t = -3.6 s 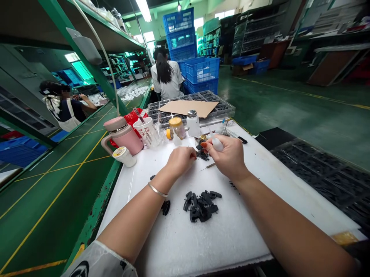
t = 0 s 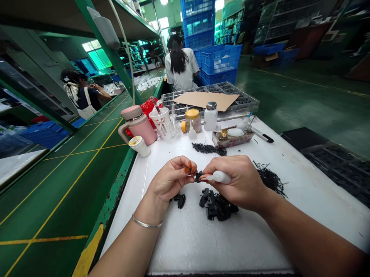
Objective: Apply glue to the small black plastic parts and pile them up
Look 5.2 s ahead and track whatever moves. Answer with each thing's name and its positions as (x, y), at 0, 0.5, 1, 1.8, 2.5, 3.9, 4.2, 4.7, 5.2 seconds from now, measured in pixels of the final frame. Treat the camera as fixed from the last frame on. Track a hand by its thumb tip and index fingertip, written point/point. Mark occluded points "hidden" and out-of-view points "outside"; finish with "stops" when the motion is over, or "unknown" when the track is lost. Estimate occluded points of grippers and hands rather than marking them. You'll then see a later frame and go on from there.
white glue bottle: (221, 177) (220, 177) (218, 178) (217, 178) (216, 178) (213, 166) stops
left hand: (192, 169)/(190, 167) (193, 169)/(189, 168) (194, 171)/(191, 170) (194, 173)/(192, 172) (196, 173)/(194, 173) (195, 169)/(193, 169) (194, 169)/(193, 169) (196, 169)/(195, 168) (196, 168)/(195, 166)
right hand: (206, 177)/(208, 182) (206, 178)/(207, 182) (207, 178)/(207, 181) (208, 179)/(206, 181) (208, 176)/(207, 181) (196, 172)/(201, 177) (194, 173)/(200, 176) (200, 169)/(204, 177) (198, 168)/(202, 175)

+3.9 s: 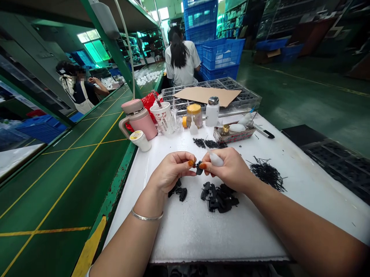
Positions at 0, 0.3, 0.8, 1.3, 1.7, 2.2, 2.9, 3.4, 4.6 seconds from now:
white glue bottle: (216, 159) (216, 157) (218, 160) (217, 160) (217, 157) (218, 156) (215, 174) (234, 140) (254, 153)
small black plastic part: (199, 168) (199, 168) (201, 166) (200, 166) (199, 163) (199, 163) (207, 187) hidden hidden
left hand: (198, 163)/(196, 163) (197, 163)/(196, 163) (199, 163)/(198, 162) (199, 161)/(197, 160) (197, 158)/(198, 156) (197, 157)/(198, 155) (177, 146)/(178, 144) (182, 168)/(180, 168) (181, 152)/(181, 150)
right hand: (199, 165)/(204, 171) (197, 166)/(203, 170) (203, 163)/(207, 171) (201, 162)/(205, 169) (197, 161)/(203, 166) (198, 160)/(203, 166) (211, 188)/(218, 188) (219, 144)/(225, 150) (249, 155)/(250, 154)

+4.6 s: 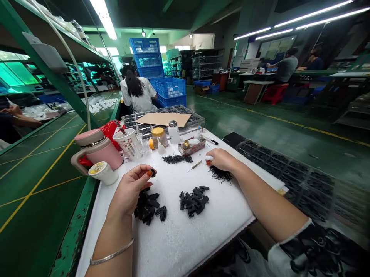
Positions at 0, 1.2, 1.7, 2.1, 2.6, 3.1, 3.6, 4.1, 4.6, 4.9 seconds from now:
white glue bottle: (209, 158) (179, 169) (177, 173) (177, 173) (180, 162) (179, 165) (184, 156) (189, 149) (186, 152) (185, 152)
small black plastic part: (153, 172) (162, 170) (166, 168) (164, 167) (165, 167) (164, 169) (160, 166) (164, 168) stops
left hand: (154, 171)/(153, 169) (163, 172)/(161, 163) (166, 173)/(163, 163) (163, 170)/(163, 162) (166, 170)/(163, 160) (166, 171)/(163, 169) (161, 169)/(158, 168) (166, 170)/(164, 170) stops
right hand: (207, 160)/(207, 159) (173, 172)/(169, 172) (177, 173)/(173, 173) (175, 173)/(172, 175) (168, 167)/(171, 167) (164, 171)/(169, 169) (178, 150)/(174, 146) (180, 154)/(185, 149) (177, 155)/(181, 155) (178, 155)/(181, 155)

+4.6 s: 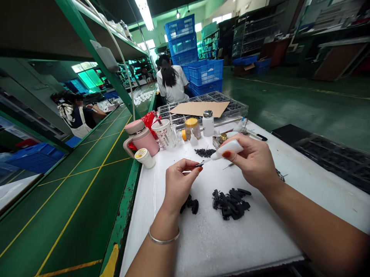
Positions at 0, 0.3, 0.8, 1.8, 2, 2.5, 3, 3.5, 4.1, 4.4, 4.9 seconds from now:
white glue bottle: (228, 149) (228, 150) (229, 150) (217, 173) (218, 168) (220, 159) (226, 156) (253, 134) (252, 135) (252, 134) (242, 141)
small black plastic part: (199, 165) (198, 165) (199, 165) (204, 169) (207, 170) (206, 165) (209, 163) (231, 139) (232, 142) (231, 143) (224, 147)
left hand: (202, 167)/(200, 166) (202, 167)/(200, 167) (202, 167)/(200, 167) (205, 170)/(205, 167) (205, 169)/(203, 161) (206, 169)/(205, 167) (204, 167)/(205, 165) (174, 156)/(173, 154) (210, 155)/(211, 158) (211, 156)/(211, 159) (207, 159)/(206, 160)
right hand: (218, 152)/(221, 151) (218, 152)/(221, 152) (219, 152)/(222, 152) (205, 164)/(208, 172) (206, 168)/(209, 169) (205, 161)/(209, 167) (209, 159)/(216, 166) (234, 134)/(236, 141) (234, 134)/(239, 146) (234, 134)/(238, 146) (226, 140)/(229, 151)

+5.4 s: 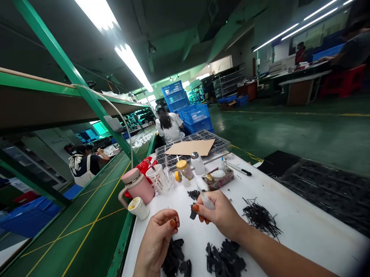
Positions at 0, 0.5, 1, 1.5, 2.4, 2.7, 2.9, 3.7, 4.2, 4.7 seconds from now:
white glue bottle: (208, 202) (206, 207) (203, 220) (201, 230) (201, 232) (201, 233) (202, 231) (202, 234) (202, 237) (202, 239)
small black plastic part: (193, 212) (192, 217) (188, 233) (186, 244) (186, 247) (186, 246) (186, 242) (186, 245) stops
left hand: (178, 219)/(175, 216) (175, 228)/(172, 229) (175, 230)/(172, 230) (178, 232)/(174, 230) (183, 235)/(177, 236) (182, 235)/(179, 233) (179, 232)/(179, 230) (179, 234)/(177, 238) (185, 239)/(181, 238) (186, 239)/(181, 240)
right hand: (190, 208)/(199, 215) (188, 215)/(198, 221) (186, 232)/(196, 237) (185, 242)/(196, 248) (188, 243)/(197, 251) (186, 245)/(197, 249) (186, 244)/(197, 246) (186, 250)/(197, 250) (187, 249)/(194, 251) (189, 247)/(192, 251)

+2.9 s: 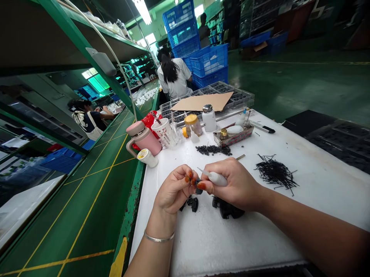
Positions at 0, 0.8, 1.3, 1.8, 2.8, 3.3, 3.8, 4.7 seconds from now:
white glue bottle: (217, 178) (217, 182) (216, 184) (216, 186) (214, 187) (211, 180) (211, 177) (234, 159)
small black plastic part: (198, 187) (198, 189) (197, 189) (196, 190) (198, 183) (195, 180) (197, 181) hidden
left hand: (191, 178)/(190, 176) (191, 180)/(187, 183) (198, 184)/(192, 183) (198, 184)/(192, 184) (198, 181)/(195, 181) (198, 179)/(195, 179) (198, 179)/(196, 178) (188, 184)/(188, 183)
right hand: (199, 188)/(210, 191) (199, 193)/(210, 194) (200, 193)/(206, 194) (202, 191)/(205, 194) (212, 183)/(209, 188) (206, 181)/(210, 187) (206, 179)/(208, 184) (227, 174)/(236, 173)

